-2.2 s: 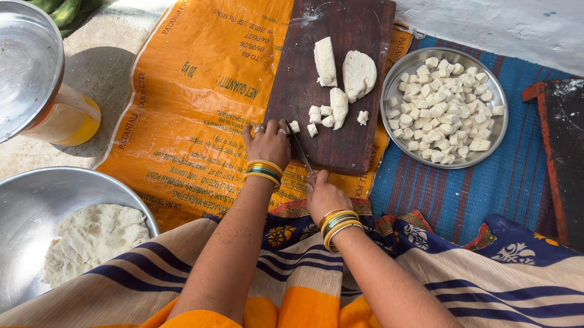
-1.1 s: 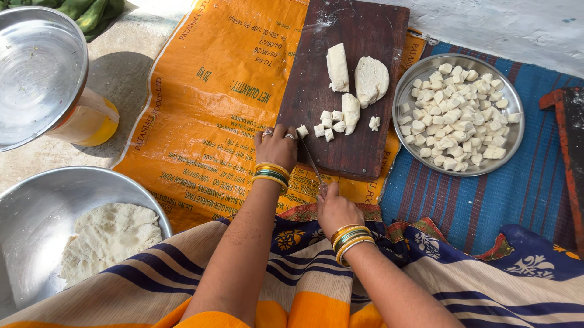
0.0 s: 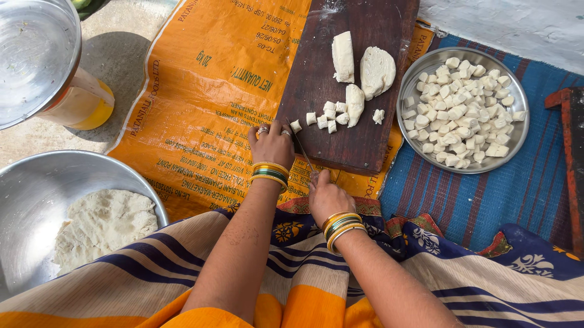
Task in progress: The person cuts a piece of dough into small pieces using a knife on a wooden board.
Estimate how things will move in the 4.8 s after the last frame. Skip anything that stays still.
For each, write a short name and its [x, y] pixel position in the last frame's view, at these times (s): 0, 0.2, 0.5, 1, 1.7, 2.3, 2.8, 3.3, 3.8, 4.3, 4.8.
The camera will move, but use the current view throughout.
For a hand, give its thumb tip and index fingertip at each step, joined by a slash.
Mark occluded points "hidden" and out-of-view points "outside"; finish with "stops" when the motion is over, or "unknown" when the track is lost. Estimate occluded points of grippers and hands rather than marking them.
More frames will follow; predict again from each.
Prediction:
knife with a worn reddish handle: [307, 159] [313, 156] [304, 159] [302, 163] [333, 149] [338, 142] stops
first batch of small dough cubes: [329, 116] [329, 116] [329, 116] [329, 116] [329, 116] [325, 109] [341, 104] [490, 92] hidden hidden hidden
short thin roll of white dough: [292, 128] [281, 132] [280, 132] [285, 130] hidden hidden hidden hidden hidden hidden hidden
left hand: [286, 137]/[284, 126] [278, 140]/[275, 121] [276, 136]/[277, 131] [279, 142]/[281, 136] [293, 113]/[280, 101] [306, 123]/[307, 109] [330, 98]/[330, 91] [498, 73]/[467, 72] [300, 112]/[305, 100] [326, 99]/[339, 102] [312, 86]/[322, 113]
right hand: [312, 185]/[326, 177] [317, 186]/[330, 180] [312, 190]/[325, 183] [307, 193]/[320, 187] [358, 163]/[356, 137] [339, 130]/[336, 93] [332, 114]/[342, 86] [497, 88]/[514, 79] [374, 120]/[372, 106] [339, 117]/[332, 107] [346, 145]/[365, 122]

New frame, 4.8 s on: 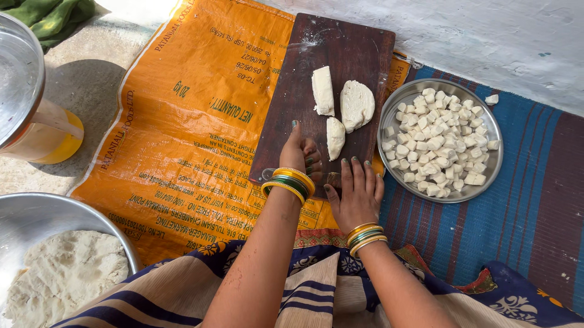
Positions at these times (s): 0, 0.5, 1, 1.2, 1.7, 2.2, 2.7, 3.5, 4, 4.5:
knife with a worn reddish handle: [325, 178] [325, 178] [325, 178] [325, 178] [318, 174] [343, 135] stops
tapered strip of white dough: [335, 138] [335, 138] [335, 138] [335, 138] [281, 134] [287, 136] [292, 138] [285, 132] [289, 172] [278, 143]
left hand: [292, 123]/[301, 153] [367, 144]/[379, 145] [437, 142]/[423, 146] [400, 138]/[391, 122] [267, 108]/[281, 120] [310, 158]/[299, 130] [306, 120]/[280, 87] [314, 104]/[295, 73] [323, 189]/[309, 158] [322, 131]/[303, 103]
right hand: [327, 185]/[346, 161] [339, 192]/[354, 170] [325, 184]/[343, 166] [323, 188]/[342, 164] [324, 184]/[339, 167] [349, 154]/[367, 151] [345, 158]/[364, 154] stops

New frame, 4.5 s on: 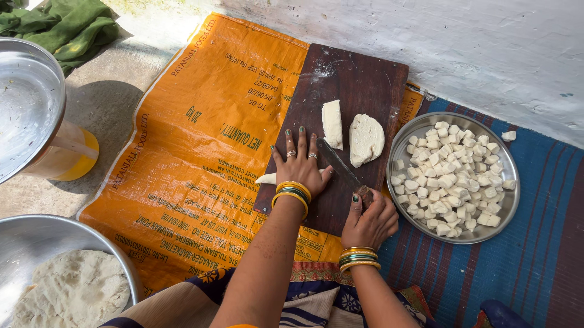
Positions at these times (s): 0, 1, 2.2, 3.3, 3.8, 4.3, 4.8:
knife with a worn reddish handle: [347, 173] [336, 215] [325, 215] [320, 217] [314, 224] [306, 220] [308, 215]
tapered strip of white dough: [285, 178] [289, 194] [288, 190] [290, 187] [283, 194] [287, 185] hidden
left hand: [330, 165]/[311, 135] [312, 200]/[315, 184] [307, 196]/[306, 176] [292, 195]/[293, 181] [294, 200]/[293, 193] [287, 192]/[285, 178] [286, 195]/[285, 182]
right hand: [356, 197]/[373, 192] [335, 249]/[349, 249] [322, 246]/[336, 247] [316, 250]/[332, 248] [310, 251]/[325, 248] [305, 254]/[321, 252] [306, 246]/[320, 243]

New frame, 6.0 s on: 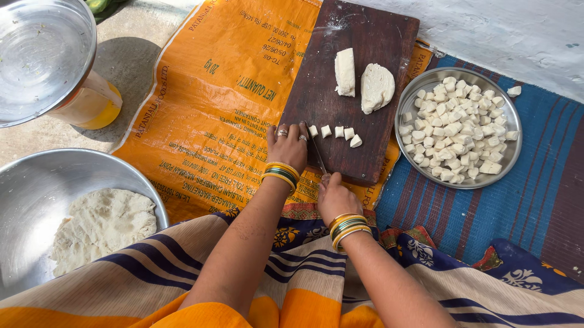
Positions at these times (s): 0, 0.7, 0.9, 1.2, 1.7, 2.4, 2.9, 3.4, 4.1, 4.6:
knife with a worn reddish handle: [320, 160] [314, 164] [313, 161] [308, 163] [304, 164] [305, 168] [346, 150] [387, 125] [394, 122] [392, 123]
tapered strip of white dough: hidden hidden [298, 136] [291, 139] [284, 145] hidden hidden hidden hidden hidden
second batch of small dough cubes: [340, 134] [340, 134] [340, 134] [340, 134] [340, 134] [340, 134] [338, 129] [359, 108] [401, 89] hidden
left hand: [302, 143]/[301, 123] [296, 144]/[294, 132] [297, 149]/[292, 127] [287, 147]/[287, 135] [284, 154]/[281, 133] [285, 143]/[285, 138] [295, 136]/[293, 134] [369, 148]/[368, 115] [384, 96]/[382, 94] [442, 83]/[445, 47]
right hand: [321, 186]/[335, 184] [313, 187]/[327, 185] [314, 187]/[327, 187] [311, 193]/[324, 190] [311, 192]/[323, 189] [309, 192]/[323, 189] [340, 174]/[352, 174] [381, 144]/[375, 148] [383, 144]/[377, 149] [379, 141]/[372, 153]

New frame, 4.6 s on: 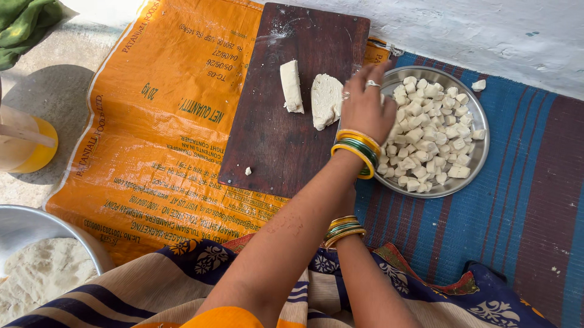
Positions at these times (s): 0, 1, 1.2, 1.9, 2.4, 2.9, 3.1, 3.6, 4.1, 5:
knife with a worn reddish handle: [342, 147] [338, 150] [337, 150] [309, 161] [273, 180] [276, 181] [276, 180] [276, 182] [279, 184] [263, 191]
thick slab of white dough: [291, 87] [272, 156] [268, 148] [274, 156] [277, 164] [280, 162] [280, 163] [277, 162] [276, 159] [268, 163]
left hand: [387, 101]/[385, 63] [268, 166]/[245, 158] [278, 153]/[253, 132] [245, 139]/[248, 135] [264, 139]/[261, 132] [265, 140]/[266, 133] [266, 141]/[267, 135] [264, 155]/[257, 142] [262, 154]/[256, 143] [256, 146]/[257, 144]
right hand: [331, 167]/[326, 178] [330, 171]/[327, 177] [329, 172]/[325, 178] [301, 192]/[314, 181] [275, 215]/[290, 202] [275, 208]/[289, 203] [276, 207]/[290, 204] [278, 213]/[294, 208] [283, 223]/[298, 219] [266, 223]/[281, 220]

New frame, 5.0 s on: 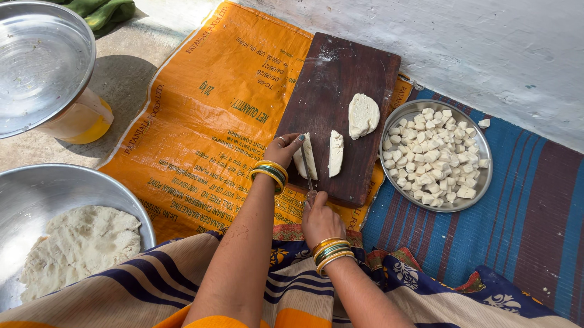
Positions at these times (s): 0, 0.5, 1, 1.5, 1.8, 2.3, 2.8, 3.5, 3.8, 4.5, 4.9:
knife with a worn reddish handle: [308, 175] [309, 174] [307, 177] [308, 177] [306, 177] [314, 168] [348, 155] [345, 156] [343, 152] [312, 182] [312, 183]
narrow slice of white dough: [335, 153] [335, 153] [335, 153] [335, 153] [335, 153] [335, 153] [351, 152] [347, 148] stops
rectangular slice of white dough: hidden hidden hidden hidden hidden [316, 153] [334, 147] stops
curved slice of white dough: hidden hidden hidden hidden hidden [302, 156] [282, 154] [288, 144] [291, 140] [296, 152] [296, 152]
left hand: [302, 138]/[300, 137] [305, 135]/[304, 133] [304, 138]/[301, 137] [302, 139]/[296, 138] [301, 139]/[295, 138] [302, 151]/[294, 145] [264, 130]/[284, 134] [313, 142]/[299, 120] [312, 122]/[295, 98] [299, 157]/[296, 146] [299, 162]/[298, 155]
right hand: [306, 203]/[319, 203] [307, 202]/[320, 200] [304, 204]/[317, 202] [305, 202]/[318, 199] [305, 203]/[316, 199] [316, 195]/[330, 192] [340, 182]/[354, 182] [337, 181]/[350, 181] [336, 182]/[350, 182] [312, 215]/[324, 209] [310, 210]/[322, 206]

